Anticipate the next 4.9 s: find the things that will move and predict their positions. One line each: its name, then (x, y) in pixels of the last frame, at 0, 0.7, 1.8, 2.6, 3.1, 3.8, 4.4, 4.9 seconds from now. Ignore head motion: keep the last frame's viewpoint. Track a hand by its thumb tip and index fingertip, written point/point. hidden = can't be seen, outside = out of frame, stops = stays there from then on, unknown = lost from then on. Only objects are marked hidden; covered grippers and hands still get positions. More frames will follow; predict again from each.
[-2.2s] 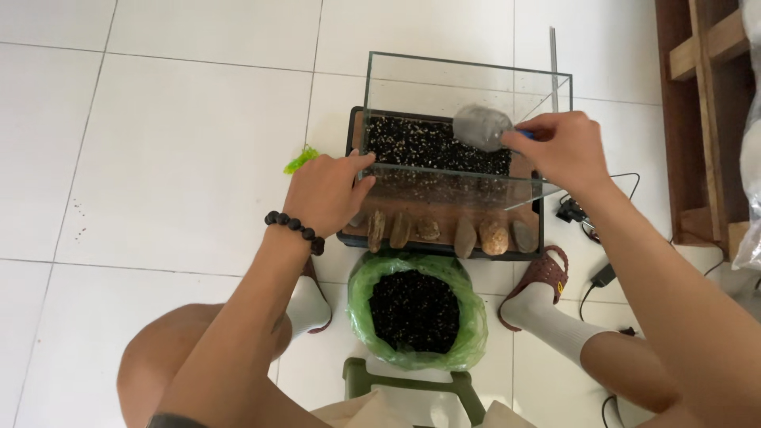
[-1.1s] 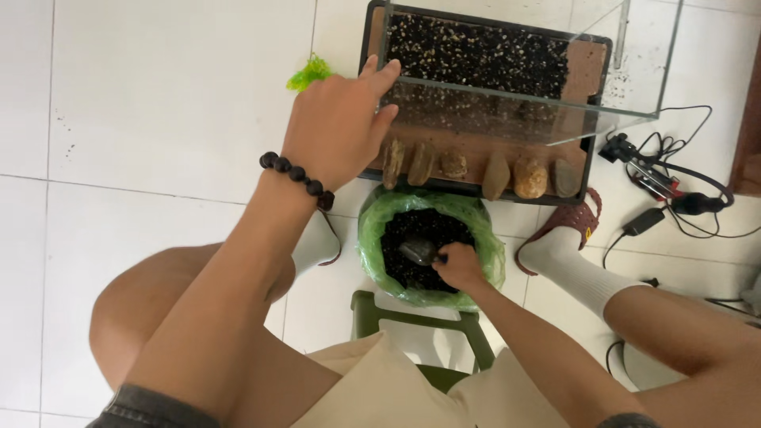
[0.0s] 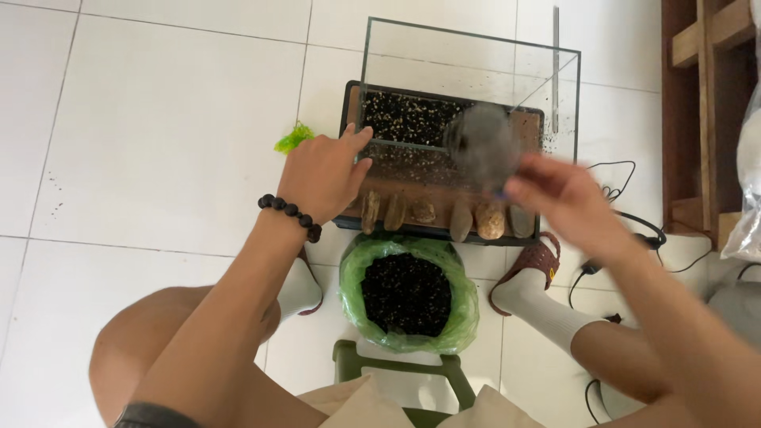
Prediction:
clear plastic bottle scoop with blue cap: (486, 147) (469, 134) (398, 285) (420, 302) (510, 118) (469, 129) (496, 224) (406, 289)
right hand: (508, 188)/(493, 168) (488, 133)/(498, 123) (414, 296)/(417, 289) (435, 323)/(434, 304) (512, 171)/(520, 147) (485, 126)/(505, 141) (503, 258)/(503, 223) (419, 304)/(427, 294)

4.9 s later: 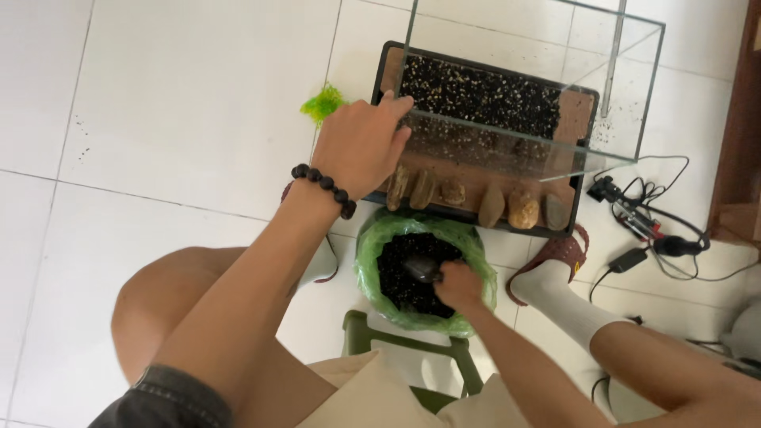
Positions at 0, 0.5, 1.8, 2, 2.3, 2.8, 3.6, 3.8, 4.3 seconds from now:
clear plastic bottle scoop with blue cap: (422, 269) (426, 278) (481, 96) (465, 93) (457, 92) (466, 95) (562, 111) (551, 120) (550, 101)
right hand: (434, 285)/(443, 277) (441, 293)/(444, 277) (524, 101)/(523, 75) (507, 95)/(505, 70) (493, 94)/(489, 72) (494, 95)/(493, 75) (588, 105)/(613, 77) (589, 104)/(613, 78) (606, 79)/(617, 69)

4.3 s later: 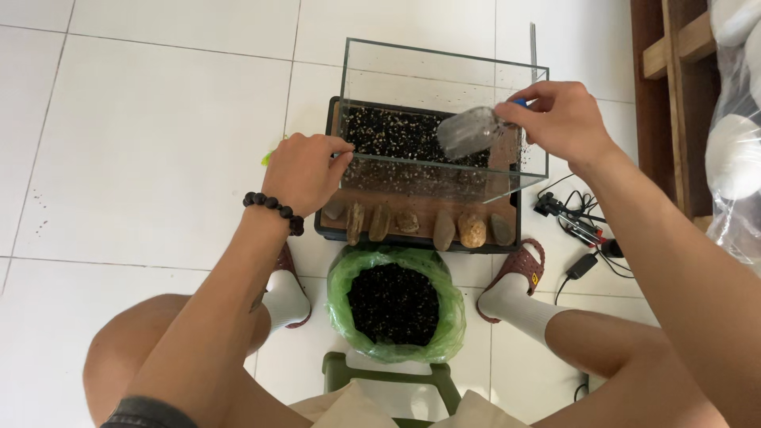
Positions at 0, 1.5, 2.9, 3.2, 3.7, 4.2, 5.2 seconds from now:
clear plastic bottle scoop with blue cap: (471, 131) (428, 293) (419, 317) (416, 316) (424, 260) (494, 115) (447, 120)
left hand: (343, 152)/(347, 148) (344, 172)/(353, 138) (348, 162)/(350, 140) (346, 159)/(349, 141) (347, 159)/(351, 144) (360, 133)/(345, 99) (349, 116)/(338, 89)
right hand: (509, 109)/(518, 100) (444, 315)/(448, 301) (440, 328)/(440, 318) (430, 332)/(430, 314) (416, 286)/(421, 266) (519, 157)/(535, 127) (476, 128)/(484, 112)

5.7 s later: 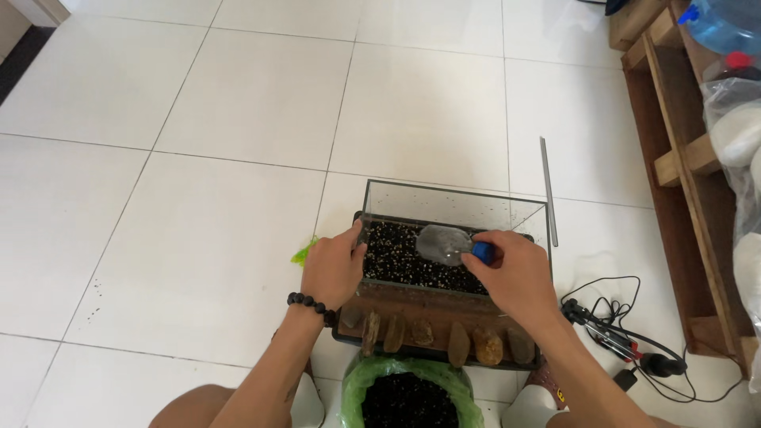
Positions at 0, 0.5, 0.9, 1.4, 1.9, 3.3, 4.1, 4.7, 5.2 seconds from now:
clear plastic bottle scoop with blue cap: (447, 245) (469, 245) (496, 254) (494, 254) (505, 264) (495, 254) (411, 426) outside (424, 427)
left hand: (361, 248)/(357, 222) (366, 250)/(359, 227) (360, 245)/(353, 223) (355, 243)/(350, 223) (356, 244)/(351, 223) (364, 261)/(352, 228) (365, 314)/(369, 282) (366, 299)/(364, 264) (370, 291)/(366, 265)
right hand: (468, 258)/(476, 242) (485, 257)/(495, 241) (516, 260)/(526, 245) (520, 265)/(527, 248) (514, 269)/(524, 252) (517, 288)/(535, 254) outside/(431, 418) outside/(423, 424) outside/(437, 427)

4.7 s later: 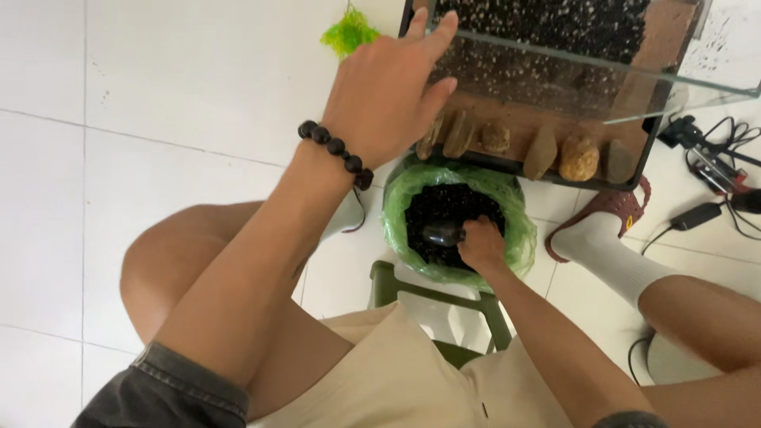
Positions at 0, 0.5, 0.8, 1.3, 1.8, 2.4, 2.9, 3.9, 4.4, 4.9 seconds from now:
clear plastic bottle scoop with blue cap: (442, 234) (471, 234) (481, 224) outside outside outside outside outside outside outside
left hand: (451, 70)/(456, 7) (460, 55)/(456, 11) (463, 45)/(459, 10) outside outside outside outside outside outside outside
right hand: (468, 237)/(467, 231) (482, 251)/(484, 235) (482, 250)/(480, 230) (680, 88)/(716, 40) outside outside outside outside outside outside

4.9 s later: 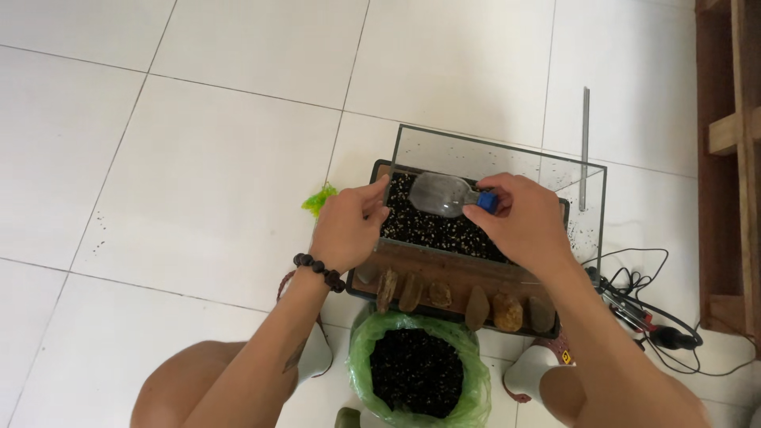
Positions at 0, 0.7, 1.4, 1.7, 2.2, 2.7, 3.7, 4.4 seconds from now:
clear plastic bottle scoop with blue cap: (444, 195) (567, 227) (576, 231) (582, 281) (442, 381) (425, 381) (474, 363) (459, 220)
left hand: (383, 211)/(381, 179) (380, 209)/(388, 179) (369, 231)/(386, 206) (362, 265)/(370, 233) (370, 276)/(384, 234) (368, 251)/(388, 227) (354, 252)/(390, 226) (358, 251)/(390, 231)
right hand: (475, 208)/(482, 185) (581, 209)/(603, 198) (627, 239)/(623, 255) (578, 327)/(582, 313) (458, 407)/(464, 384) (441, 398)/(452, 397) (478, 398)/(464, 356) (484, 226)/(491, 208)

